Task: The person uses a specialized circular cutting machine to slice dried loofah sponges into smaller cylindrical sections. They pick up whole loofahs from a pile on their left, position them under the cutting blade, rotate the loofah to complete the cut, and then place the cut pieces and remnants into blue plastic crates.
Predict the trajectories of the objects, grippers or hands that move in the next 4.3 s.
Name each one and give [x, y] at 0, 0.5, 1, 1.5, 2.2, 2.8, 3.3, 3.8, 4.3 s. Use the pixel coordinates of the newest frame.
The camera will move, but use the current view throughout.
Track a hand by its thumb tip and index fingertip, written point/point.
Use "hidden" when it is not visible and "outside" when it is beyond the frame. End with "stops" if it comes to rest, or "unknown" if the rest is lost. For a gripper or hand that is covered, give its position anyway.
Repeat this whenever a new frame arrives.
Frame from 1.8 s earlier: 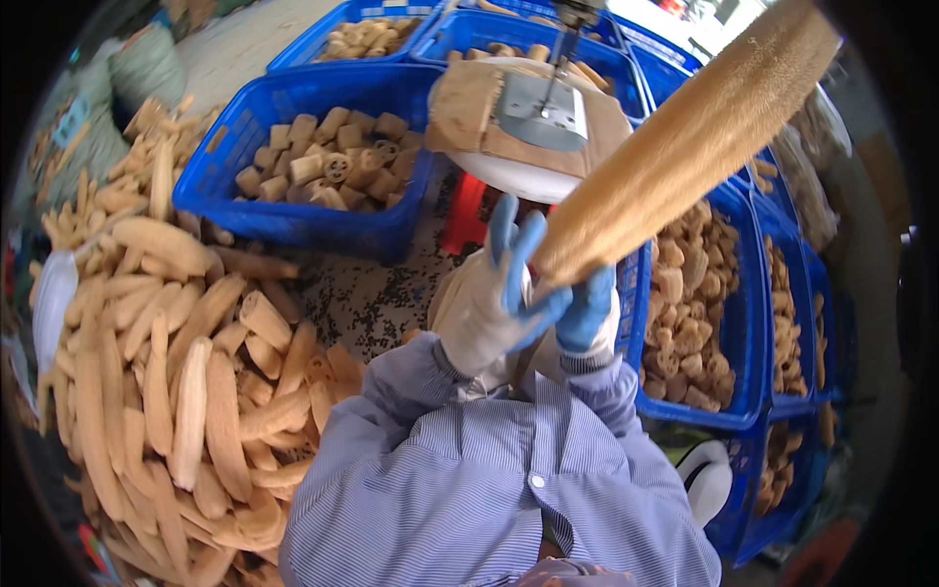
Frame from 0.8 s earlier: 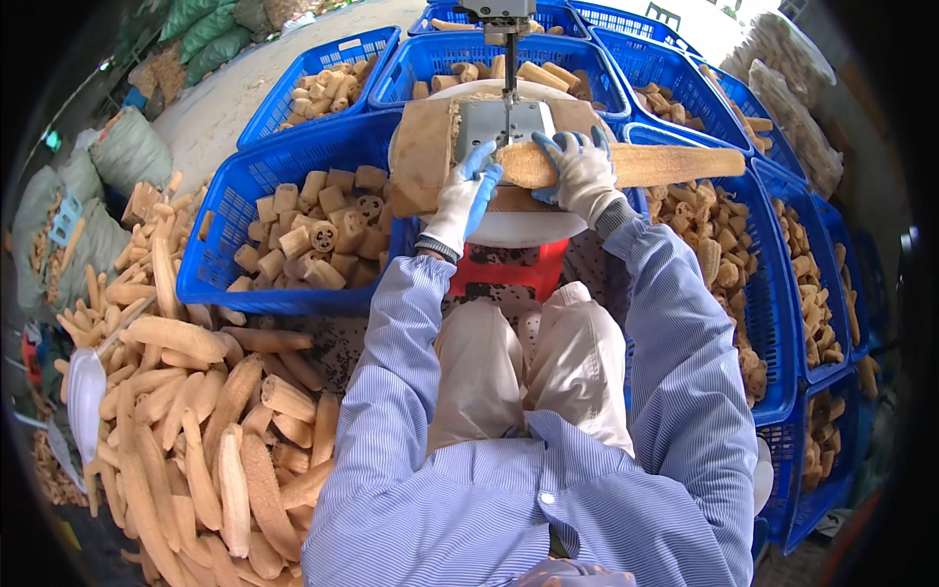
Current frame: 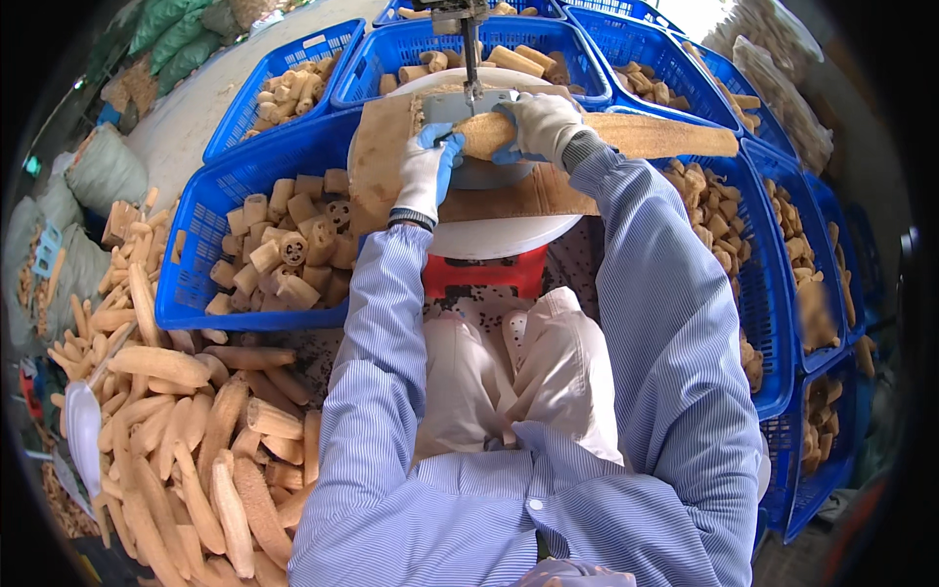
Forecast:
long dried loofah: [594, 135] [601, 119] [758, 250] [769, 289] [588, 160] [571, 147] [566, 134] [575, 123] [601, 125]
loofah end piece: hidden [455, 117] [614, 223] hidden hidden hidden hidden hidden hidden
cylindrical loofah section: hidden hidden hidden hidden hidden hidden hidden [461, 125] [374, 96]
left hand: [462, 135]/[458, 128] [455, 118]/[453, 114] [608, 202]/[608, 199] [659, 255]/[657, 240] [444, 162]/[436, 130] [439, 164]/[437, 126] [428, 162]/[434, 117] [426, 101]/[430, 108] [347, 105]/[335, 104]
right hand: [509, 154]/[510, 114] [497, 127]/[505, 86] [673, 248]/[696, 171] [660, 302]/[673, 255] [544, 182]/[537, 119] [529, 175]/[526, 115] [517, 162]/[519, 101] [525, 127]/[532, 96] [510, 135]/[516, 95]

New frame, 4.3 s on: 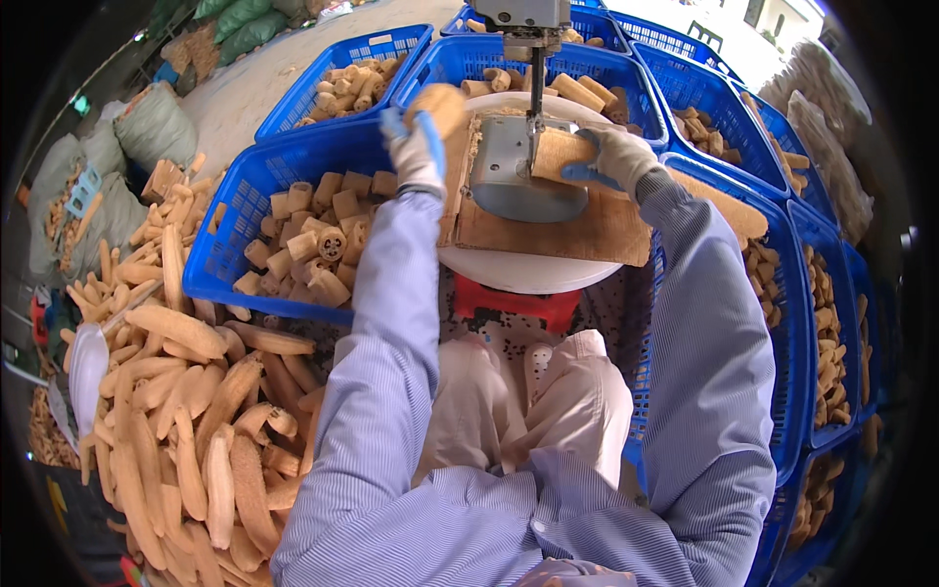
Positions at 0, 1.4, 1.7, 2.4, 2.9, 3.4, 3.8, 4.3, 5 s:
long dried loofah: [653, 176] [601, 179] [600, 170] [592, 162] [629, 208] [590, 189] [584, 183] [589, 173] [574, 162]
left hand: [408, 116]/[396, 113] [495, 175]/[495, 149] [490, 147]/[490, 142] [491, 114]/[487, 121] [441, 152]/[431, 141] [510, 185]/[500, 152] [501, 180]/[497, 149] [489, 146]/[496, 138] [482, 118]/[477, 130]
right hand: [563, 173]/[574, 133] [568, 206]/[564, 142] [562, 194]/[568, 133] [560, 163]/[561, 130] [582, 232]/[572, 169] [577, 220]/[573, 156] [571, 209]/[566, 155] [564, 196]/[571, 142] [549, 169]/[556, 137]

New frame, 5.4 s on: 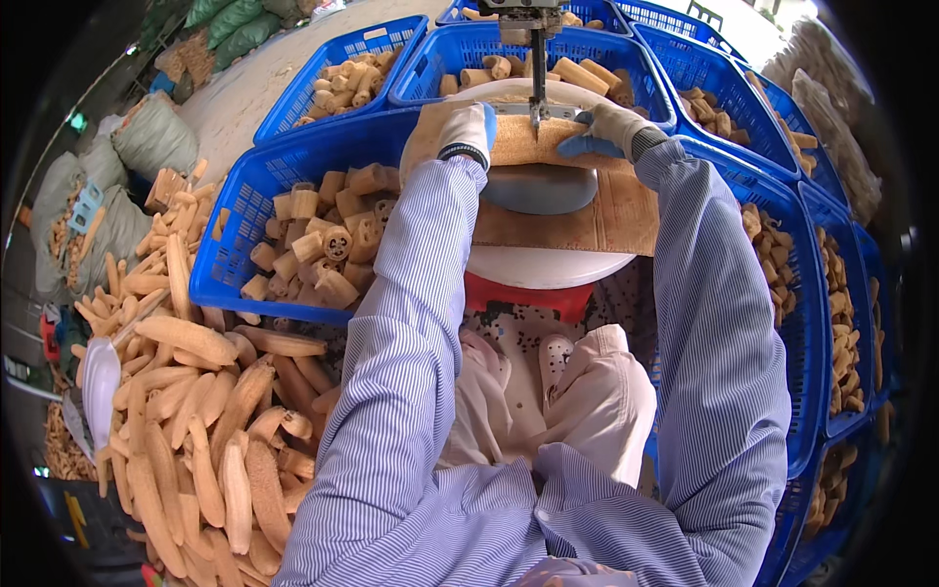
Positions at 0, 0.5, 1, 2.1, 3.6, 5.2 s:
long dried loofah: [587, 144] [597, 148] [602, 228] [524, 190] [475, 178] [440, 154]
cylindrical loofah section: [511, 141] [443, 112] hidden hidden hidden hidden
left hand: [478, 107]/[477, 116] [418, 97]/[417, 110] [531, 222]/[525, 172] [449, 218]/[435, 159] [389, 176]/[387, 159] [369, 168]/[372, 162]
right hand: [564, 154]/[568, 121] [560, 159]/[574, 127] [566, 202]/[567, 180] [607, 215]/[616, 165] [562, 192]/[563, 151] [587, 152]/[587, 155]

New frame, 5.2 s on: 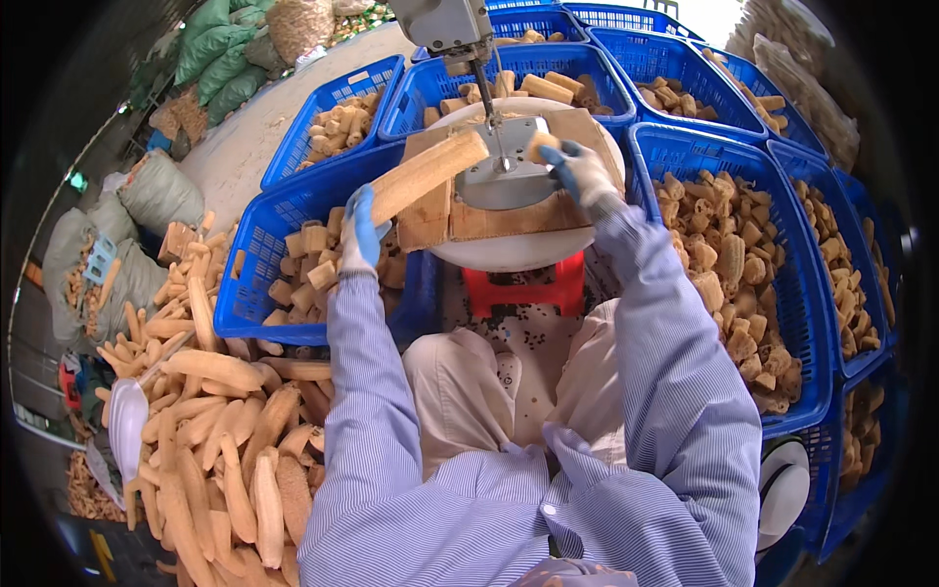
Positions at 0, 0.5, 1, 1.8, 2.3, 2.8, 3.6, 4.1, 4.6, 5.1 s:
long dried loofah: [425, 173] [594, 267] [894, 286] hidden hidden hidden hidden hidden hidden hidden
curved dried loofah: hidden hidden [372, 408] [372, 408] [368, 408] [368, 374] [369, 352] [353, 332] [494, 251] [550, 202]
left hand: [368, 190]/[370, 188] [523, 294]/[493, 241] [493, 327]/[450, 282] [470, 418]/[452, 408] [385, 389]/[376, 394] [397, 395]/[381, 399] [388, 352]/[360, 352] [342, 357]/[345, 334] [457, 283]/[430, 230] [487, 187]/[505, 201]
right hand: [546, 150]/[549, 153] [699, 325]/[695, 283] [869, 323]/[877, 281] [678, 145]/[659, 128] [657, 152]/[654, 133] [627, 162]/[631, 140] [631, 166]/[636, 144] [467, 331]/[447, 253] [596, 208]/[600, 184] [537, 246]/[523, 175]

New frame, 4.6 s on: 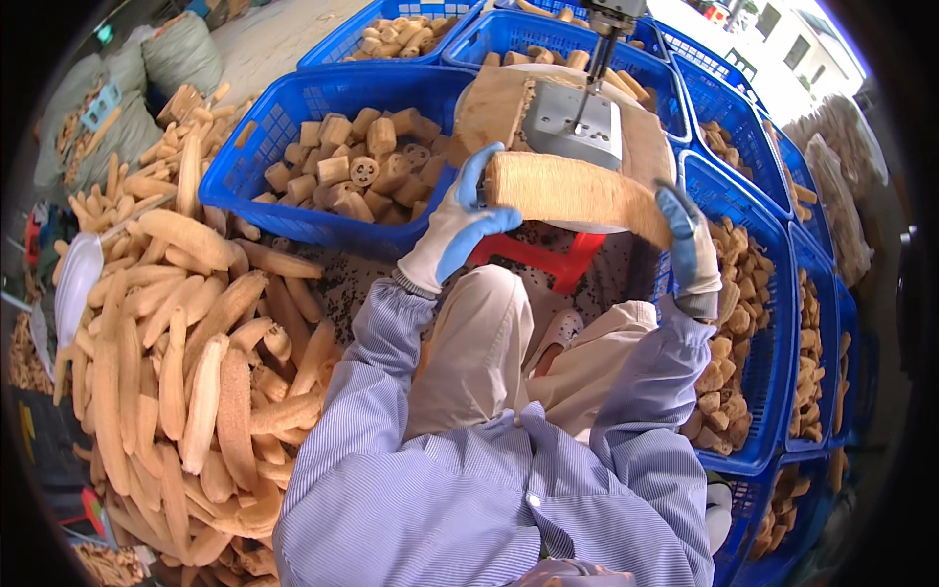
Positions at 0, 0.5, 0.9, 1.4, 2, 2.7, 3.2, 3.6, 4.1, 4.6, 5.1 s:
curved dried loofah: [580, 191] [622, 176] [627, 161] [624, 147] [624, 129] [675, 220] [786, 353] [736, 310] [640, 210] [561, 143] [549, 131]
thin loofah end slice: hidden hidden hidden hidden [561, 116] [613, 176] hidden hidden hidden hidden hidden
left hand: [520, 209]/[502, 152] [563, 139]/[564, 160] [569, 166]/[564, 161] [562, 144]/[563, 144] [562, 121]/[563, 122] [612, 186]/[602, 181] [709, 331]/[707, 325] [683, 267]/[684, 239] [565, 200]/[560, 143] [499, 118]/[490, 108] [468, 102]/[473, 102]
right hand: [658, 199]/[662, 182] [578, 212]/[593, 144] [596, 188]/[604, 132] [606, 164]/[604, 121] [590, 146]/[602, 112] [641, 212]/[638, 190] [740, 350]/[777, 298] [689, 316]/[725, 261] [668, 228]/[693, 190] [620, 144]/[636, 127] [613, 147]/[616, 139]

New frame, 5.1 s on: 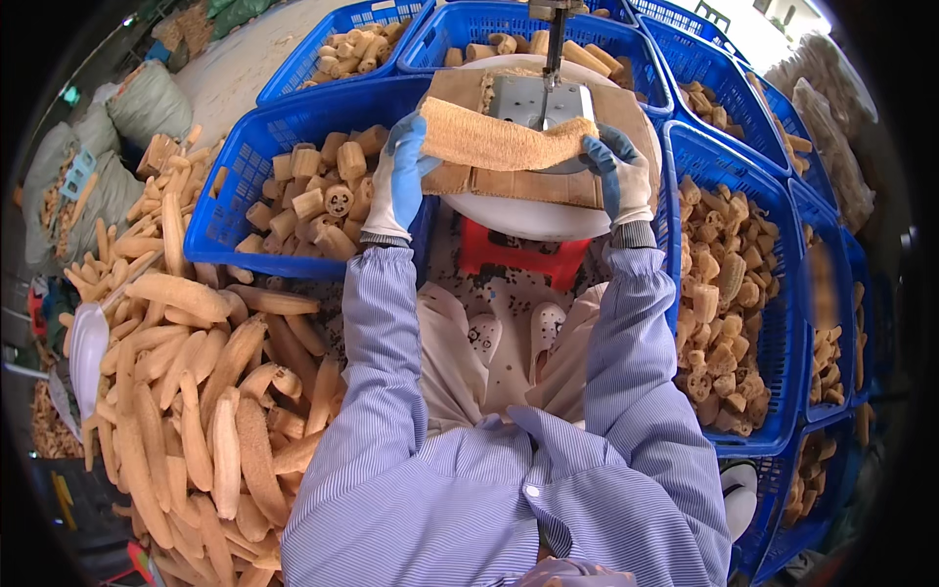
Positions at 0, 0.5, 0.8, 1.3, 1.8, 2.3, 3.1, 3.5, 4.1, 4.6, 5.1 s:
curved dried loofah: [506, 144] [517, 155] [521, 163] [498, 143] [491, 147] [497, 142] [483, 137] [478, 117] [477, 107] [447, 139] [643, 266]
small loofah tip: hidden hidden hidden hidden hidden hidden hidden hidden [545, 122] [668, 179] hidden
left hand: [417, 124]/[425, 119] [418, 132]/[431, 138] [444, 139]/[437, 131] [445, 142]/[404, 110] [425, 129]/[416, 121] [382, 129]/[396, 115] [431, 115]/[385, 100] [439, 68]/[410, 57] [446, 52]/[420, 52] [368, 118]/[388, 107] [559, 231]/[556, 194]
right hand: [587, 141]/[590, 129] [603, 138]/[603, 136] [604, 143]/[610, 125] [576, 156]/[582, 130] [570, 147]/[575, 131] [569, 143]/[580, 124] [557, 149]/[563, 135] [546, 149]/[555, 138] [551, 129]/[556, 123] [666, 194]/[666, 187] [702, 361]/[729, 305]

